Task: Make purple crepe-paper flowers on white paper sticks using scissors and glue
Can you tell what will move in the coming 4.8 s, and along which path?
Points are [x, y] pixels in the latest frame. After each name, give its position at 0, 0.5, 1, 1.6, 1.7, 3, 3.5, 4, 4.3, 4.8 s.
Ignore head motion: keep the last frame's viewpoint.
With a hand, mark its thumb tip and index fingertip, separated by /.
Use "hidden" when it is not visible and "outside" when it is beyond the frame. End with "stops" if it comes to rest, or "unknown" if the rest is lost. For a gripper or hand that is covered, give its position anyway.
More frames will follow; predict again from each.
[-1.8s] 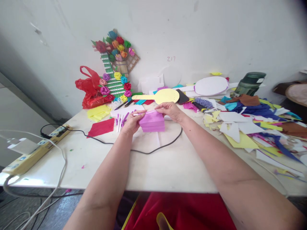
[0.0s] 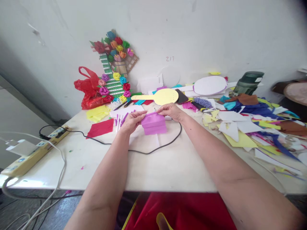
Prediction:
left hand: [145, 116]/[146, 112] [147, 117]/[147, 114] [147, 117]/[148, 114] [148, 118]/[148, 114] [148, 118]/[148, 115] [148, 118]/[149, 116] [151, 119]/[150, 114] stops

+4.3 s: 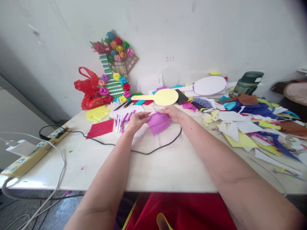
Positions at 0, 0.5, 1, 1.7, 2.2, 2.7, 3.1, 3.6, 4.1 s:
white paper stick: [153, 114] [154, 114] [154, 117] [152, 118] [152, 118] stops
left hand: [152, 118]/[151, 113] [152, 119]/[151, 114] [154, 121]/[153, 119] [153, 121]/[151, 122] stops
right hand: [157, 112]/[159, 112] [158, 113]/[159, 113] [156, 116]/[155, 115] [154, 117]/[154, 117] stops

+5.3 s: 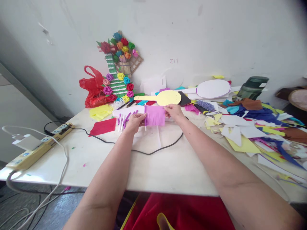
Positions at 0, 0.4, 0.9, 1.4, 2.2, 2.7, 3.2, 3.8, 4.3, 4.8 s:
purple crepe paper sheet: [154, 116] [144, 113] [143, 114] [145, 114] [150, 118] stops
white paper stick: [145, 118] [140, 115] [140, 116] [141, 116] [144, 118] stops
white hot glue gun: hidden [160, 118] [160, 118] [167, 103] [162, 107] [162, 106] [162, 106] [163, 106] [164, 105] [164, 103]
left hand: [148, 114]/[145, 118] [142, 111]/[140, 115] [142, 111]/[141, 114] [143, 112]/[142, 115] [146, 114]/[145, 117] stops
right hand: [163, 108]/[164, 111] [168, 119]/[166, 115] [166, 122]/[163, 116] [165, 110]/[167, 110] [159, 111]/[162, 116] [160, 111]/[164, 115] [160, 112]/[164, 115] [160, 111]/[166, 115] [161, 110]/[166, 113] [161, 108]/[166, 112]

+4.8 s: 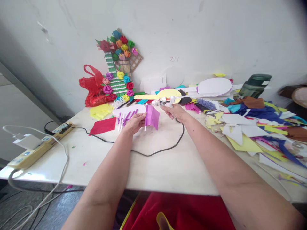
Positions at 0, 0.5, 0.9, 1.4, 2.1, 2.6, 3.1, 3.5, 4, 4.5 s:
white hot glue gun: [164, 102] [164, 102] [164, 102] [163, 103] [161, 106] [160, 106] stops
right hand: [161, 107]/[166, 110] [160, 108]/[166, 112] [161, 107]/[165, 111] [161, 108]/[166, 112] [159, 111]/[165, 114] [158, 112]/[165, 115] stops

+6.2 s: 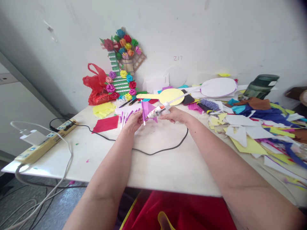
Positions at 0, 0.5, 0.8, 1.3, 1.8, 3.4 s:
white hot glue gun: hidden hidden [159, 111] [161, 107] [160, 109] [162, 116]

